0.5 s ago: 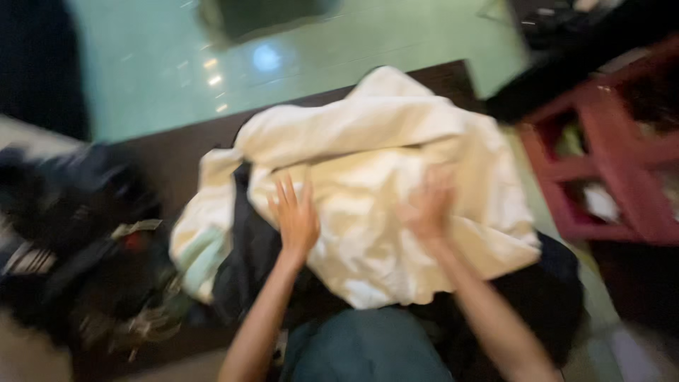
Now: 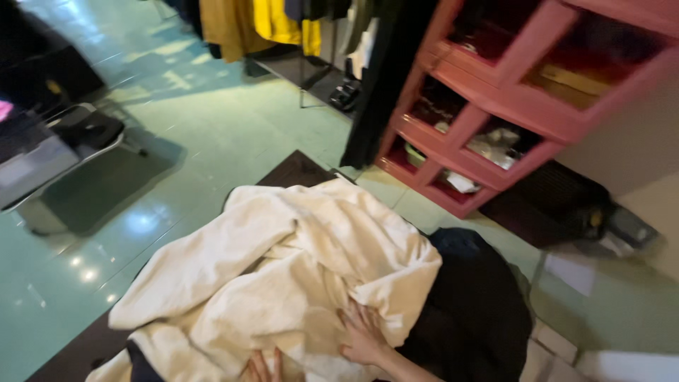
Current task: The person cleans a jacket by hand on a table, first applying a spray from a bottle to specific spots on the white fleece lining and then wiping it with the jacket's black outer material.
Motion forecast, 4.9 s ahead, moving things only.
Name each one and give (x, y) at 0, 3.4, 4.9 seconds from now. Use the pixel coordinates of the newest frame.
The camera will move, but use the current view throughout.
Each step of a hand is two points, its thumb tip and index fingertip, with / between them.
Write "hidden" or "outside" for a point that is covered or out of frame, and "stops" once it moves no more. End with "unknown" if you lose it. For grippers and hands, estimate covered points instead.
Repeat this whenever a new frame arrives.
black jacket with white fleece lining: (286, 286) (307, 239) (273, 292)
right hand: (341, 349)/(338, 311) (420, 185)/(415, 185) (316, 296)/(311, 298)

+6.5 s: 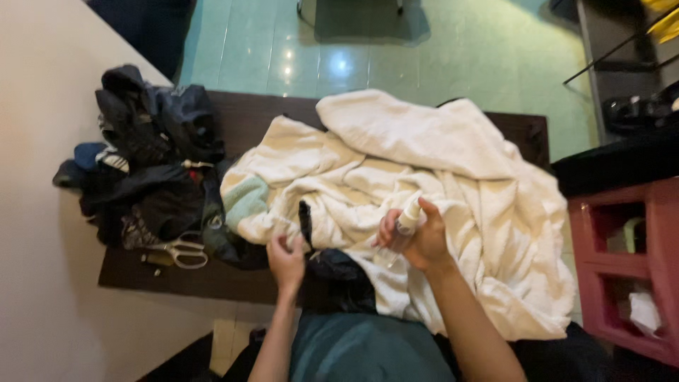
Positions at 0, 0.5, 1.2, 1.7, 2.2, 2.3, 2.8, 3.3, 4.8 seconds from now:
black jacket with white fleece lining: (403, 207) (399, 209) (389, 198) (368, 189) (394, 190) (400, 188) (367, 186) (372, 184) (346, 184)
small clear spray bottle: (399, 233) (402, 236) (404, 234) (363, 195) (375, 249) (383, 245) (355, 211) (312, 200) (297, 184)
left hand: (300, 237)/(285, 234) (361, 283)/(364, 268) (270, 227)/(257, 214) (202, 207)/(234, 203) (319, 164)/(309, 155) (314, 162)/(309, 155) (244, 203)/(227, 204) (222, 180)/(216, 177) (240, 236)/(261, 220)
right hand: (426, 197)/(388, 227) (399, 212)/(397, 238) (398, 211)/(397, 234) (355, 172)/(357, 198) (361, 257)/(378, 249) (368, 252)/(384, 245) (338, 218)/(348, 220) (306, 180)/(306, 206) (280, 195)/(281, 185)

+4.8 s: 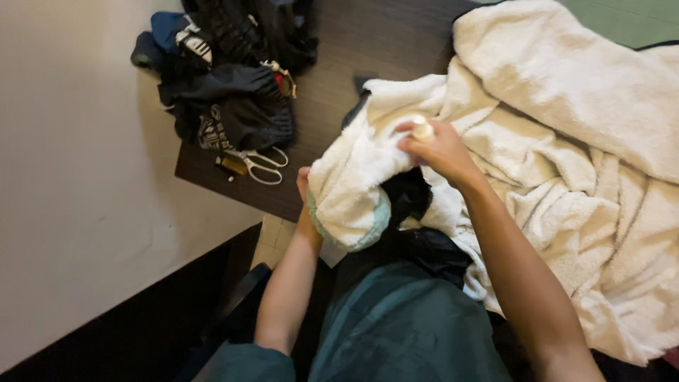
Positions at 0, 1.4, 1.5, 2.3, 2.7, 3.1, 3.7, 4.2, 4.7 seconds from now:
black jacket with white fleece lining: (509, 164) (517, 161) (518, 155) (522, 143) (526, 141) (502, 147) (509, 156) (520, 170) (541, 178)
small clear spray bottle: (422, 136) (444, 129) (455, 117) outside (504, 42) (446, 147) (518, 184) (571, 247) (560, 341)
left hand: (331, 177)/(355, 160) (317, 178)/(335, 173) (313, 180)/(331, 175) (376, 128)/(377, 120) (362, 144)/(351, 122) (306, 139)/(296, 133) (271, 69)/(267, 52) (419, 202)/(445, 180) (407, 162)/(415, 123)
right hand: (398, 146)/(398, 130) (413, 133)/(417, 130) (424, 121)/(428, 121) outside (484, 17)/(486, 39) (457, 116)/(435, 144) (538, 156)/(509, 176) (599, 226)/(565, 237) (608, 326)/(575, 317)

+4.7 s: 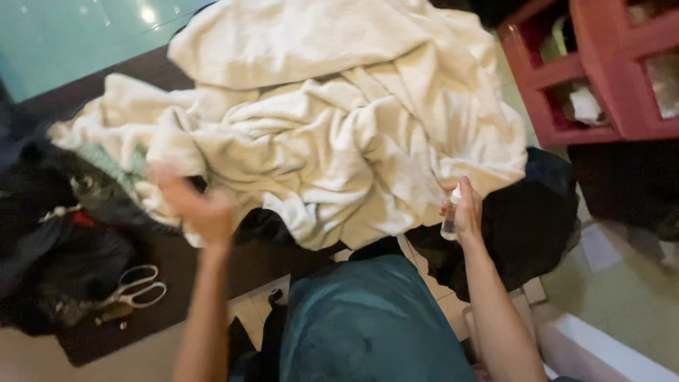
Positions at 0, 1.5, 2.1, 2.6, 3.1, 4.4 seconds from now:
black jacket with white fleece lining: (318, 122) (365, 114) (341, 118) (314, 108) (324, 110) (330, 123)
small clear spray bottle: (452, 215) (412, 162) (534, 149) (497, 68) (467, 201) (503, 165)
left hand: (214, 192)/(178, 165) (322, 146)/(297, 103) (278, 156)/(247, 133) (208, 161)/(174, 151) (350, 138)/(325, 102) (397, 193)/(402, 164)
right hand: (464, 178)/(449, 189) (391, 169)/(395, 126) (527, 146)/(532, 141) (477, 74)/(501, 30) (469, 176)/(454, 196) (508, 133)/(495, 145)

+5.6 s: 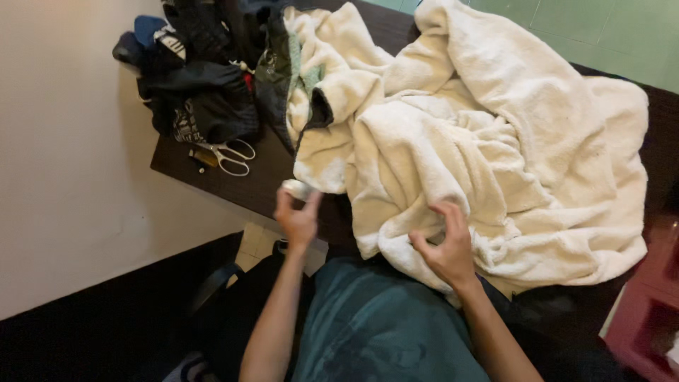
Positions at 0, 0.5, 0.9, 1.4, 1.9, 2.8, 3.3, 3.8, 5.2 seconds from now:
black jacket with white fleece lining: (467, 154) (467, 154) (473, 161) (542, 180) (504, 161) (479, 172) (474, 163) (480, 178) (470, 166)
small clear spray bottle: (297, 192) (255, 185) (266, 183) stops
left hand: (323, 195)/(301, 186) (276, 177)/(258, 182) (365, 216)/(361, 207) (567, 299)/(566, 287) (506, 237)/(501, 234) (499, 197)/(484, 205) (508, 221)/(494, 225) (455, 155)/(448, 164) (489, 222)/(477, 221)
right hand: (413, 237)/(432, 206) (504, 275)/(532, 273) (525, 300)/(530, 312) (611, 291)/(598, 290) (496, 258)/(543, 241) outside (508, 238)/(513, 232) outside (495, 239)/(499, 235)

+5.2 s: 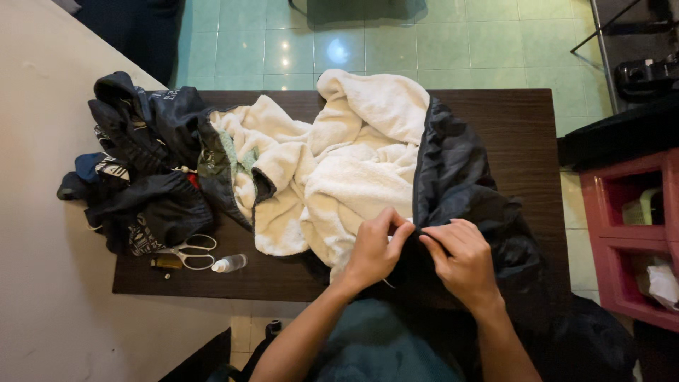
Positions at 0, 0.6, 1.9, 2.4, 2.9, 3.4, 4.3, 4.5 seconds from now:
left hand: (413, 224)/(404, 227) (392, 217)/(385, 220) (393, 214)/(386, 217) (358, 194)/(357, 200) (358, 203)/(357, 211) (384, 213)/(377, 218) (376, 217)/(365, 219) (362, 215)/(355, 216)
right hand: (423, 236)/(424, 231) (420, 233)/(424, 210) (407, 226)/(408, 220) (579, 210)/(588, 199) (459, 212)/(460, 208) (397, 223)/(397, 205) (378, 224)/(379, 213) (389, 222)/(392, 220)

